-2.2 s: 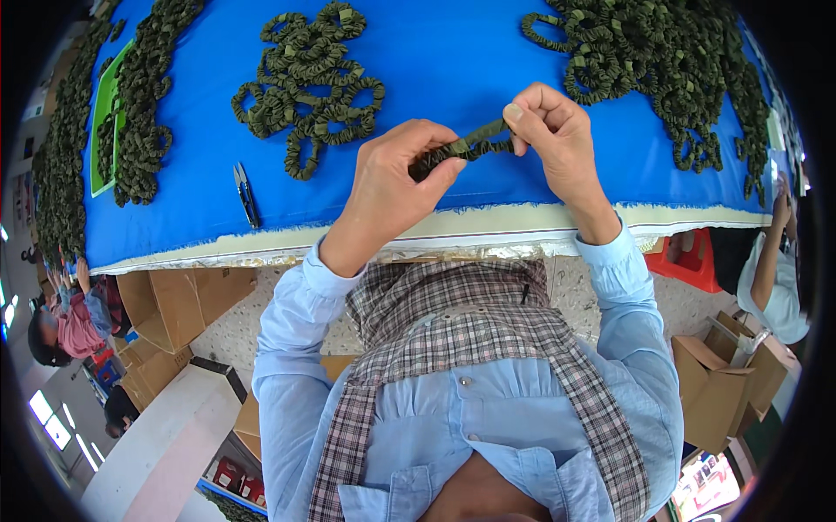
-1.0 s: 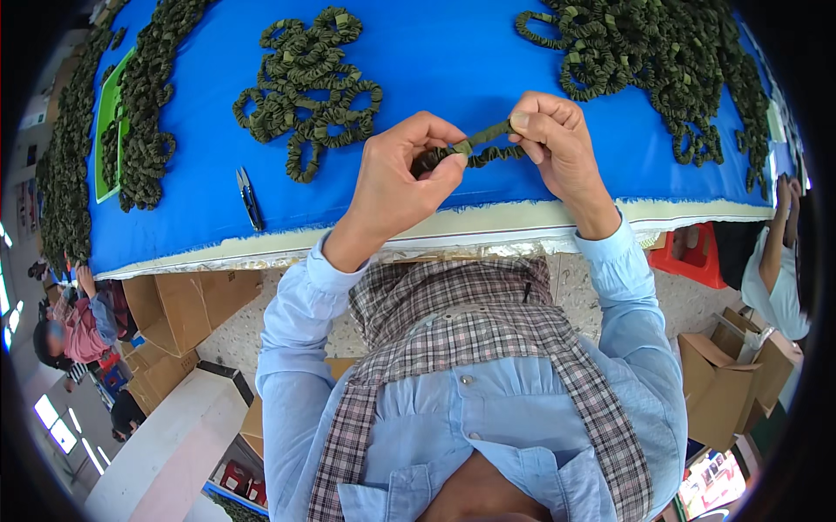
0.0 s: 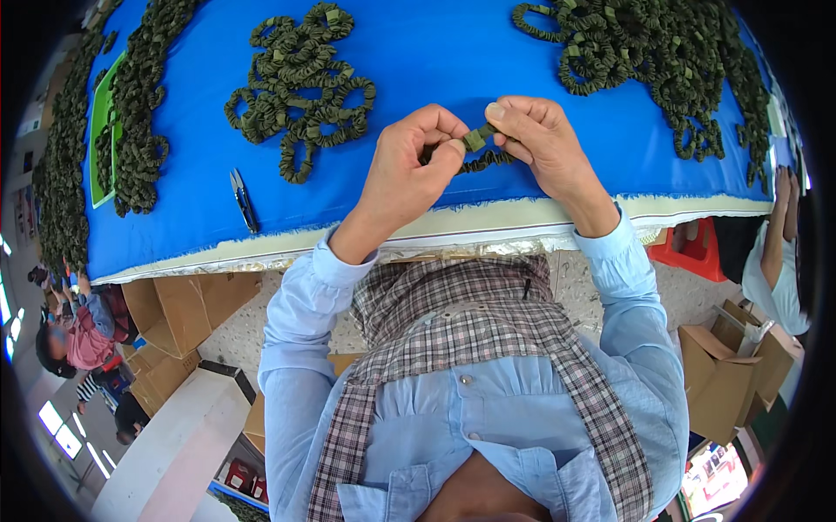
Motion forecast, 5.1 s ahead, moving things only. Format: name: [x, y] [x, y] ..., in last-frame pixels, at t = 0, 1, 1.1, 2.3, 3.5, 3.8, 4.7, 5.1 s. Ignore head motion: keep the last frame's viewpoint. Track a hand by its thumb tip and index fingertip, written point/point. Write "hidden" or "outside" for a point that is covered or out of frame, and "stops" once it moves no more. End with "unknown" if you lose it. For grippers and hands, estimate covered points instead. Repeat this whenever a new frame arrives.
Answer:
left hand: [461, 146]/[462, 149] [452, 141]/[455, 123] [456, 132]/[454, 116] [432, 144]/[439, 133] [424, 165]/[444, 136] [410, 165]/[440, 132] [421, 162]/[434, 144] [440, 148]/[448, 123]
right hand: [491, 109]/[499, 140] [477, 144]/[474, 151] [479, 145]/[475, 151] [501, 115]/[510, 136] [481, 134]/[478, 147] [499, 125]/[497, 140] [501, 112]/[499, 127] [473, 142]/[469, 152]

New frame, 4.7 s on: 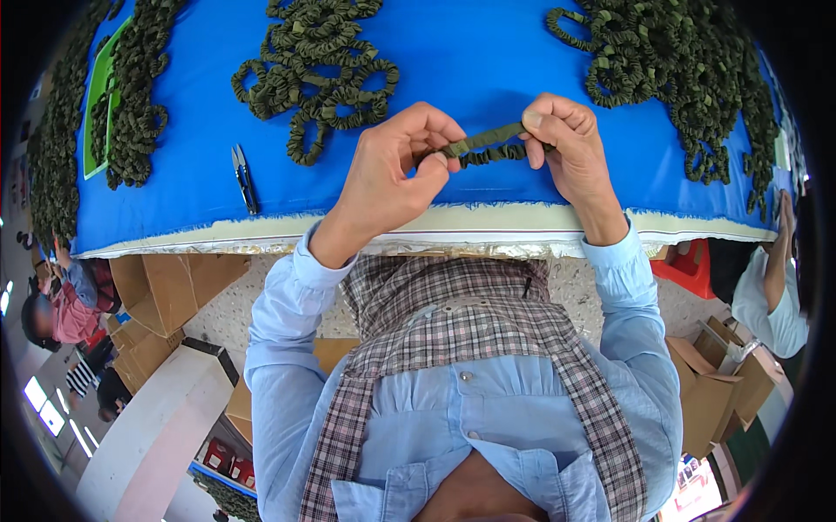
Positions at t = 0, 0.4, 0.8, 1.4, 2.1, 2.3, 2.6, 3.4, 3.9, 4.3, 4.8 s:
dark green scrunchie: [483, 146] [479, 150] [495, 149] [485, 144] [468, 159] [473, 159] [474, 159] [481, 153] [518, 88] [615, 85] [615, 85]
left hand: [442, 155]/[458, 138] [464, 143]/[475, 119] [475, 136]/[480, 111] [500, 150]/[494, 129] [456, 163]/[473, 131] [450, 171]/[476, 133] [497, 161]/[495, 134] [478, 156]/[471, 141] [455, 109]/[447, 86] [450, 95]/[449, 86] [448, 85]/[455, 82]
right hand: [529, 115]/[525, 129] [499, 141]/[491, 151] [514, 122]/[497, 133] [523, 121]/[515, 138] [500, 139]/[497, 156] [509, 135]/[502, 149] [504, 141]/[501, 156] [516, 127]/[514, 145] [528, 90]/[530, 83] [618, 59]/[628, 45] [549, 62]/[557, 43]

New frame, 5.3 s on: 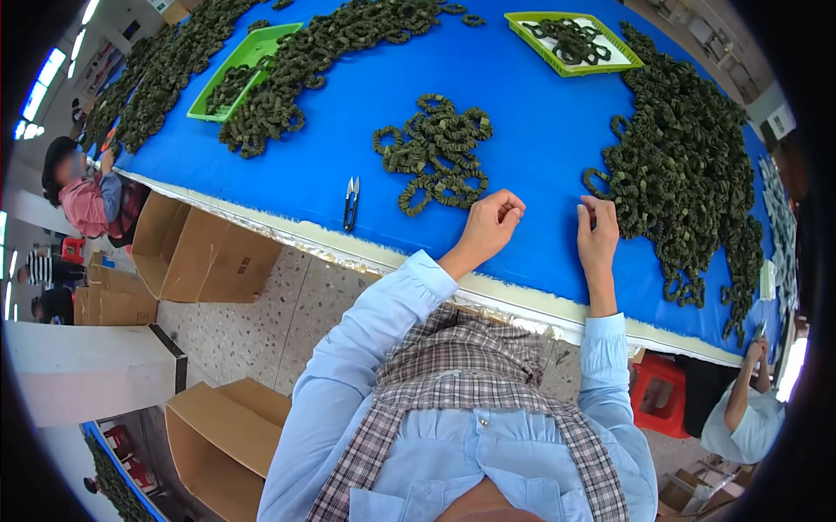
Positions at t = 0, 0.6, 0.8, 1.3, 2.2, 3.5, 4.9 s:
dark green scrunchie: [435, 107] [437, 109] [440, 97] [521, 185] [537, 206] stops
left hand: [517, 213]/[519, 212] [538, 251]/[536, 245] [536, 252]/[536, 246] [516, 177]/[517, 170] [507, 185]/[519, 177] [525, 200]/[535, 191] [528, 188]/[535, 191]
right hand: [583, 209]/[586, 200] [448, 106]/[457, 102] [446, 98]/[454, 95] [530, 191]/[536, 184] [555, 202]/[554, 211] [566, 204]/[563, 214] [548, 202]/[545, 203]

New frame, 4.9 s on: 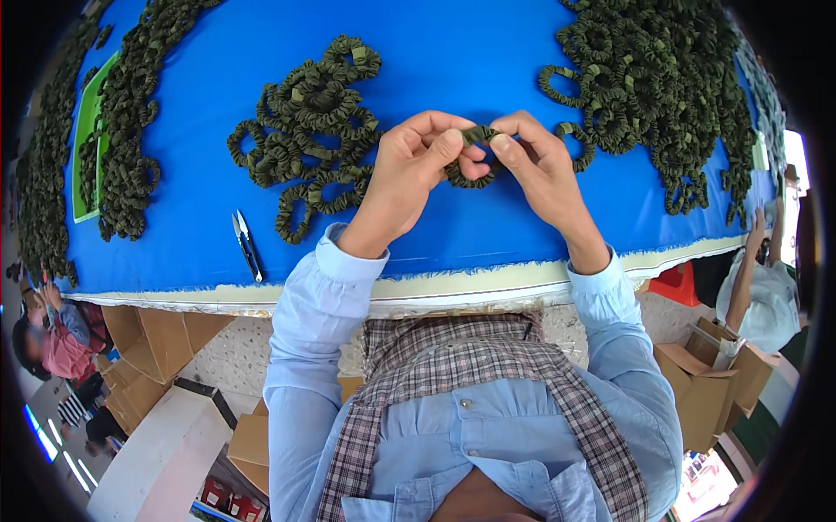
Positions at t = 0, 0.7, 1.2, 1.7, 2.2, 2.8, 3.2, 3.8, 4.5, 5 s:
dark green scrunchie: [246, 144] [246, 144] [247, 89] [451, 118] [465, 138] [470, 152] [480, 149] [474, 156] stops
left hand: [459, 134]/[472, 129] [463, 122]/[467, 112] [444, 111]/[442, 95] [425, 112]/[418, 102] [432, 122]/[437, 109] [457, 132]/[461, 121] [433, 121]/[434, 113] [443, 129]/[445, 121] [454, 140]/[451, 120] [435, 132]/[440, 117]
right hand: [497, 140]/[492, 138] [306, 92]/[306, 86] [247, 77]/[253, 54] [469, 119]/[482, 94] [496, 124]/[486, 120] [487, 130]/[478, 114] [539, 119]/[531, 104] [495, 128]/[491, 139] [462, 162]/[461, 142] [476, 159]/[478, 148]

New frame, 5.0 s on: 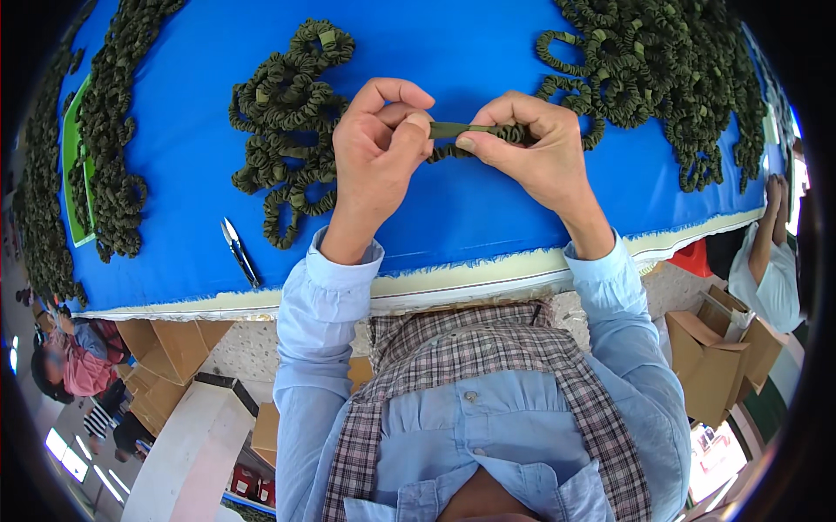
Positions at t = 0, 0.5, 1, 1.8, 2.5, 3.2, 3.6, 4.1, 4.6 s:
left hand: [422, 117]/[426, 100] [446, 128]/[441, 145] [409, 113]/[410, 119] [445, 119]/[441, 137] [442, 116]/[442, 136] [436, 113]/[433, 129] [433, 112]/[435, 126] [440, 116]/[435, 135] [442, 117]/[439, 139]
right hand: [471, 143]/[473, 129] [473, 135]/[470, 109] [473, 136]/[468, 112] [460, 147]/[459, 123] [456, 153]/[463, 123] [463, 142]/[464, 122] [483, 138]/[473, 106] [460, 146]/[458, 117] [458, 141]/[458, 123]

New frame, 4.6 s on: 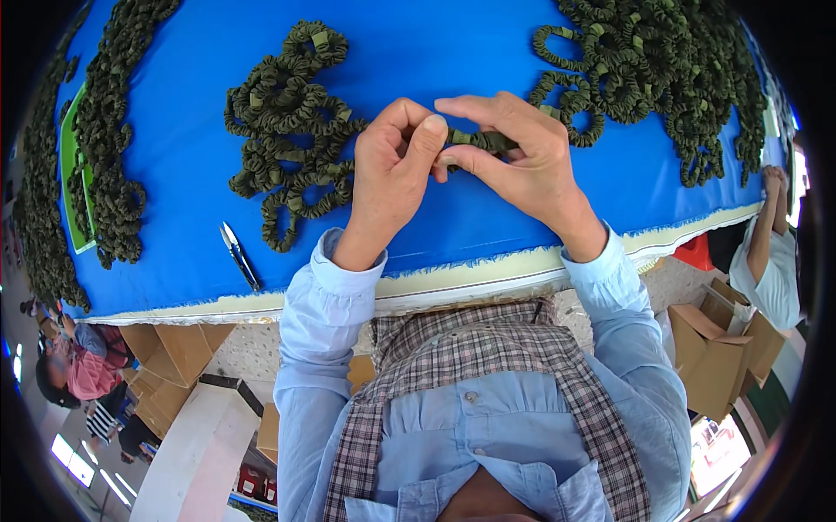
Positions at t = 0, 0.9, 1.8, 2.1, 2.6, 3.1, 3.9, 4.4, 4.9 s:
dark green scrunchie: [473, 144] [460, 139] [455, 140] [459, 141] [464, 144] [456, 142] [454, 142] [459, 125] hidden
left hand: [439, 116]/[436, 138] [421, 108]/[437, 116] [430, 112]/[430, 117] [439, 115]/[440, 116] [445, 121]/[427, 108] [436, 114]/[432, 115] [437, 117]/[432, 134] [441, 108]/[441, 100] [462, 122]/[462, 106]
right hand: [455, 140]/[455, 122] [477, 130]/[475, 102] [470, 130]/[469, 119] [468, 131]/[468, 118] [451, 143]/[448, 113] [457, 134]/[464, 115] [463, 137]/[465, 116] [472, 114]/[472, 105] [713, 20]/[713, 26]

